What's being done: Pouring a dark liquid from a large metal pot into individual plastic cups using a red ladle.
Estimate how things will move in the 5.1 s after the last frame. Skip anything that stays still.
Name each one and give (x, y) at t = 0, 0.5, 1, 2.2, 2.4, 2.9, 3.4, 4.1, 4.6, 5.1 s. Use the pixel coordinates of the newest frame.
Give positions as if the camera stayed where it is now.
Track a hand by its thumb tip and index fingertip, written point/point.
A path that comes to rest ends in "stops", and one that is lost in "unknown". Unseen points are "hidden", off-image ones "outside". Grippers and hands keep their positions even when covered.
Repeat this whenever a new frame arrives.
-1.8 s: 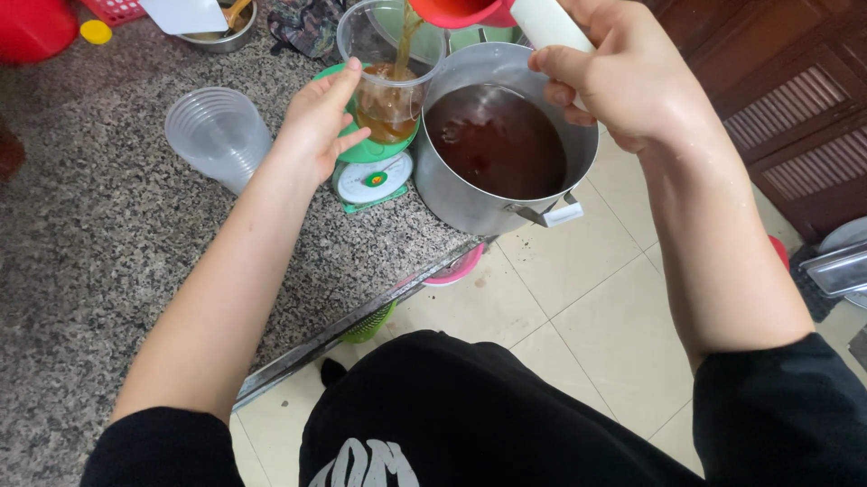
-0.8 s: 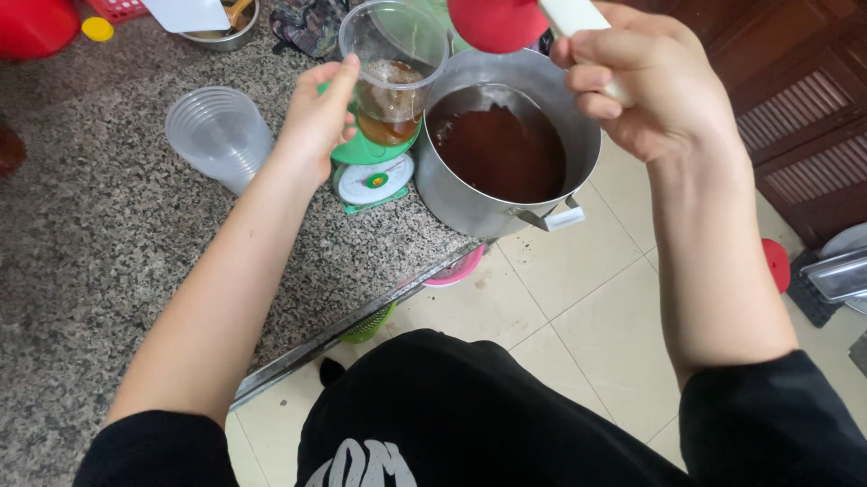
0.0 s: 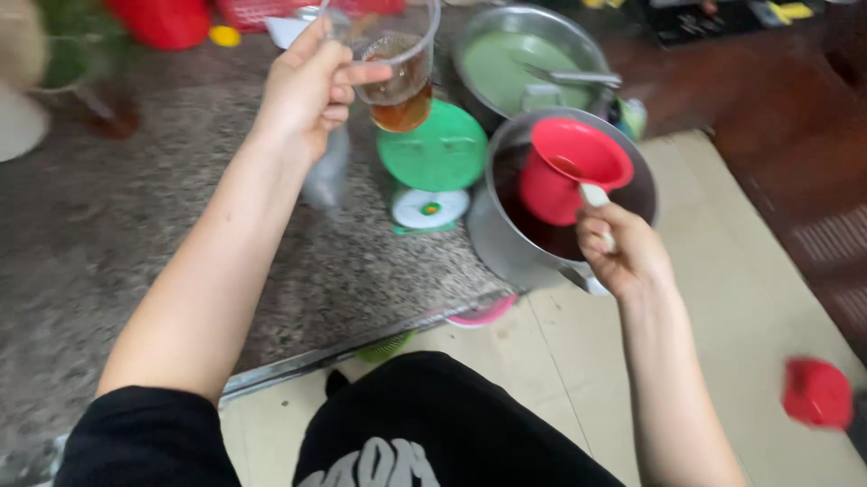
red ladle with white handle: (574, 173) (566, 153) (566, 151) (561, 156) (571, 160) (580, 158) (607, 129) (592, 64) (572, 72) (560, 75)
clear plastic cup: (389, 60) (120, 150) (106, 165) (122, 156) stops
clear plastic cup: hidden hidden hidden (317, 146) (323, 152) (322, 146) (392, 68) (482, 118) (481, 125) (488, 120)
left hand: (342, 50)/(342, 9) (95, 161)/(61, 135) (95, 179)/(58, 178) (307, 142)/(293, 135) (301, 146)/(291, 138) (289, 135)/(282, 129) (345, 49)/(353, 66) (453, 102)/(449, 121) (452, 104)/(453, 121) (413, 120)/(418, 124)
right hand: (591, 210)/(590, 205) (578, 186)/(582, 177) (575, 183)/(581, 172) (566, 206)/(570, 195) (576, 212)/(578, 204) (586, 215)/(588, 209) (601, 217)/(603, 183) (605, 183)/(619, 108) (594, 178)/(610, 103) (591, 181)/(603, 101)

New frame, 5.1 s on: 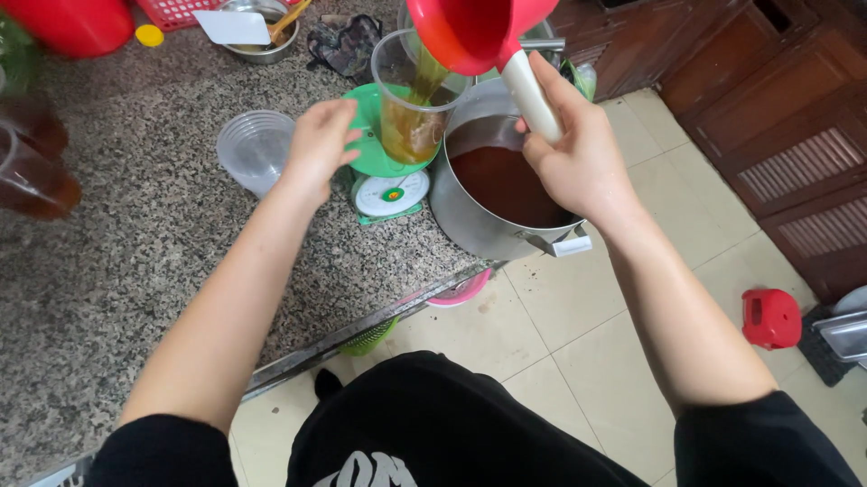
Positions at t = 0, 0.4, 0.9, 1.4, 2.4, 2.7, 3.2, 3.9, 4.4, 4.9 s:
red ladle with white handle: (484, 32) (463, 36) (509, 41) (539, 152) (575, 67) (554, 21) (501, 14) (505, 47) (497, 53) (499, 54)
clear plastic cup: hidden (266, 144) (264, 148) (261, 149) (266, 113) (332, 191) (330, 219) (325, 219) stops
left hand: (345, 101)/(354, 104) (315, 184)/(289, 162) (281, 186)/(284, 183) (268, 180)/(270, 184) (258, 183)/(266, 175) (280, 208)/(281, 198) (279, 223)/(279, 212) (284, 235)/(292, 207) (293, 240)/(291, 212) (302, 249)/(292, 210)
right hand: (531, 141)/(531, 55) (531, 141)/(521, 50) (553, 145)/(563, 55) (559, 208)/(555, 169) (622, 153)/(607, 106) (598, 104)/(588, 41) (524, 106)/(532, 36) (536, 111)/(545, 34) (529, 109)/(538, 34) (530, 108)/(534, 38)

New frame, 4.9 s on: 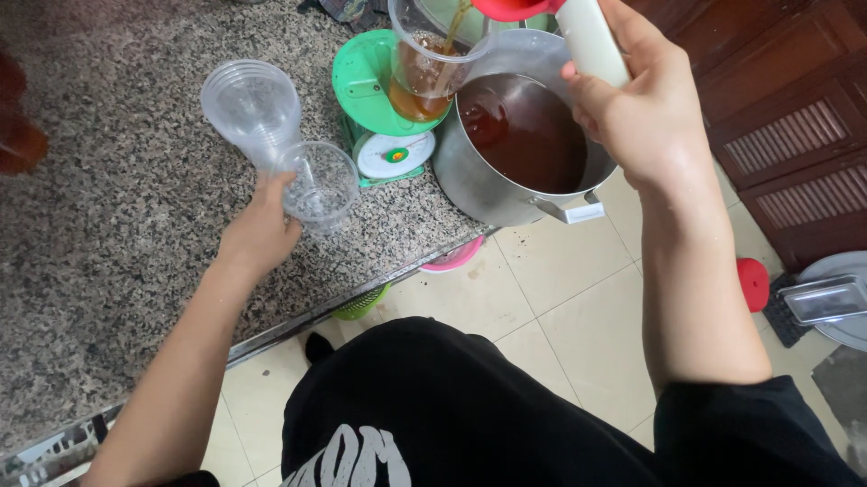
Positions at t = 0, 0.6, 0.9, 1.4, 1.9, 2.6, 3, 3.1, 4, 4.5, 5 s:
red ladle with white handle: (538, 11) (606, 16) (601, 86) (561, 78) (544, 82) (536, 97) (538, 95) (545, 93) outside outside outside
clear plastic cup: (435, 50) (435, 50) (444, 44) outside (5, 203) (8, 212) stops
clear plastic cup: (316, 185) (326, 197) (326, 197) (326, 197) (326, 197) (326, 197) (318, 200) (310, 211) (436, 50) stops
left hand: (298, 220)/(286, 177) (389, 65)/(373, 48) (411, 31)/(404, 10) outside (12, 210)/outside (73, 199)/(85, 203) (293, 209)/(284, 218) (290, 203)/(286, 208) (405, 37)/(405, 52) (407, 38)/(411, 50) (383, 34)/(379, 49)
right hand: (567, 75)/outside (651, 100)/(642, 75) (627, 158)/(621, 139) (593, 149)/(582, 134) (575, 119)/(568, 108) (567, 133)/(564, 125) (566, 147)/(561, 138) (572, 149)/(572, 137) (599, 111)/(621, 20) (566, 116)/(574, 28) (573, 120)/(565, 28)

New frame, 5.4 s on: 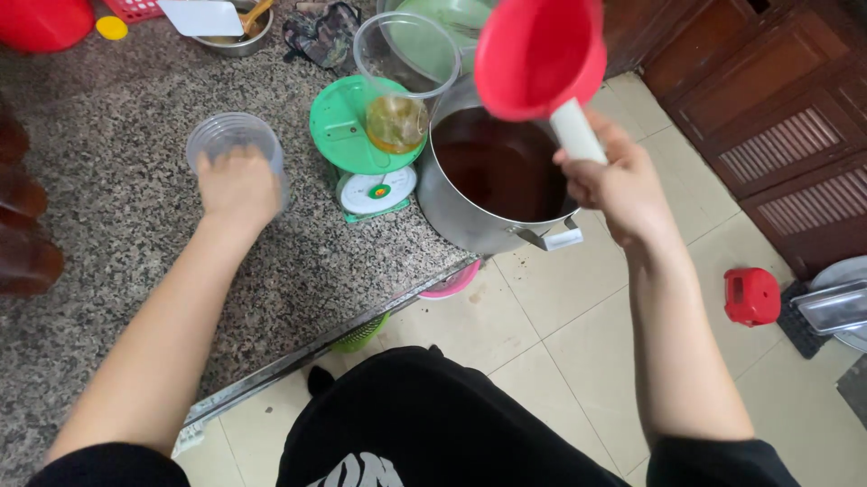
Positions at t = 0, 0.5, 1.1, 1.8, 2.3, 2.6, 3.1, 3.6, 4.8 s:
red ladle with white handle: (540, 57) (493, 152) (546, 76) (506, 2) (505, 18) (504, 31) (490, 44) (483, 52) (479, 54)
clear plastic cup: (234, 143) (239, 153) (228, 156) (237, 133) (231, 97) (279, 145) (294, 194) (296, 190) (278, 204)
stack of clear plastic cups: (240, 156) (248, 163) (244, 171) (226, 143) stops
left hand: (266, 175)/(254, 161) (243, 188)/(246, 190) (236, 182)/(238, 185) (245, 167)/(247, 162) (218, 149)/(231, 142) (239, 172)/(261, 163) (265, 206)/(283, 201) (271, 218)/(284, 216) (263, 242)/(275, 232)
right hand: (573, 162)/(577, 96) (520, 203)/(509, 170) (600, 165)/(590, 121) (557, 110)/(559, 34) (547, 109)/(557, 25) (549, 106)/(565, 27) (541, 106)/(551, 23) (533, 109)/(529, 31) (528, 116)/(526, 33)

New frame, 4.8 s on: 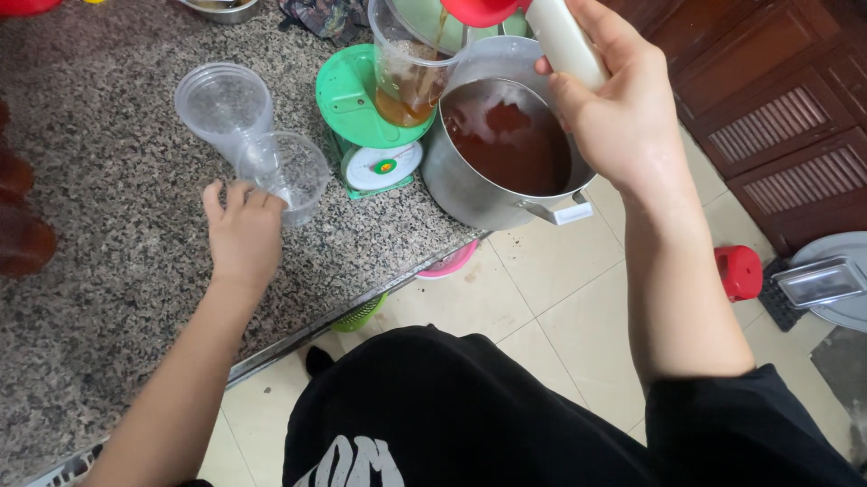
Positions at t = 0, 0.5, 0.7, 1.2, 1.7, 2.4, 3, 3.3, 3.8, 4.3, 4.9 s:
red ladle with white handle: (507, 14) (522, 6) (569, 3) (556, 116) (509, 117) (512, 117) (496, 118) (521, 120) (491, 137) (570, 50) outside
clear plastic cup: (413, 54) (413, 54) (413, 54) (415, 46) (68, 149) outside (22, 309) stops
clear plastic cup: (282, 177) (266, 181) (266, 181) (266, 181) (266, 181) (266, 181) (262, 190) (259, 196) (386, 45) (423, 43) (418, 49)
left hand: (267, 216)/(279, 206) (335, 188)/(317, 139) (366, 99)/(332, 56) (377, 32)/(374, 5) outside outside (252, 205)/(264, 223) (232, 200)/(236, 208) (330, 43)/(332, 66) (381, 33)/(377, 55) (390, 37)/(391, 64)
right hand: (554, 80)/outside (573, 80)/outside (618, 77)/(621, 9) (592, 164)/(578, 157) (532, 160)/(526, 155) (534, 143)/(527, 130) (525, 169)/(520, 159) (533, 152)/(540, 159) (538, 173)/(537, 175) (627, 130)/(627, 131) (603, 65)/(580, 43)

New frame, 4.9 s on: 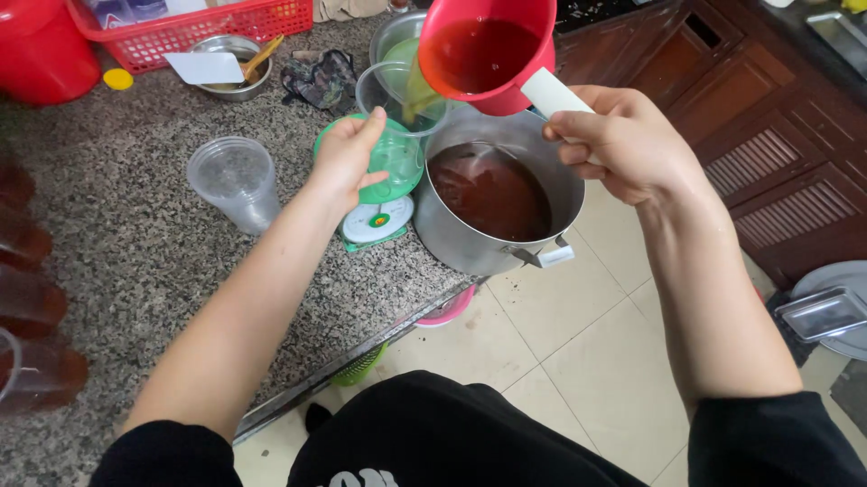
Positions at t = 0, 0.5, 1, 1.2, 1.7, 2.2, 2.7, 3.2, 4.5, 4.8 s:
red ladle with white handle: (488, 51) (493, 52) (492, 69) (492, 78) (494, 94) (491, 97) (491, 97) (496, 97) (540, 87) (526, 136)
stack of clear plastic cups: (236, 181) (236, 181) (236, 181) (236, 181) (248, 180) (257, 190) (260, 189) (251, 181) stops
left hand: (380, 109)/(382, 131) (378, 117)/(384, 133) (338, 162)/(326, 149) (278, 196)/(264, 170) (254, 205)/(256, 194) (253, 209)/(254, 208) (256, 206)/(256, 210) (332, 177)/(323, 149) (372, 105)/(368, 102) (353, 107)/(356, 95)
right hand: (557, 121)/(538, 105) (552, 118)/(537, 90) (547, 124)/(533, 95) (547, 128)/(534, 97) (543, 126)/(529, 95) (534, 125)/(527, 116) (531, 124)/(528, 122) (538, 121)/(529, 116) (579, 147)/(573, 143) (546, 182)/(542, 182)

